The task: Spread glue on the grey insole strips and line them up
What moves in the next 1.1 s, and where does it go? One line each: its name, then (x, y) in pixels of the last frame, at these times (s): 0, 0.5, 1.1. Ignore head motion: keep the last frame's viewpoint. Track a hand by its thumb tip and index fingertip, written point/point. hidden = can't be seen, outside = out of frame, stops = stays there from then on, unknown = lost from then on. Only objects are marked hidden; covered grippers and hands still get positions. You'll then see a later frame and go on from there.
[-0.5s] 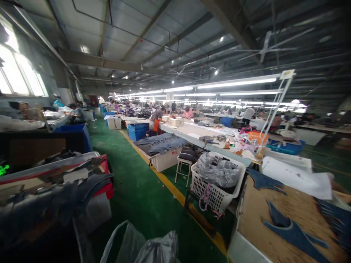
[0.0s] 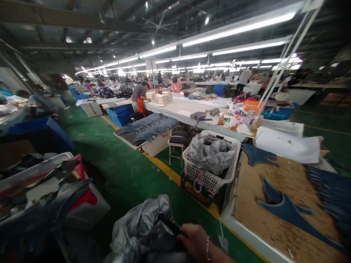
grey plastic bag: (144, 232) (148, 163) (160, 145)
right hand: (181, 235)/(183, 236) (157, 174)/(156, 172) (171, 143)/(172, 146)

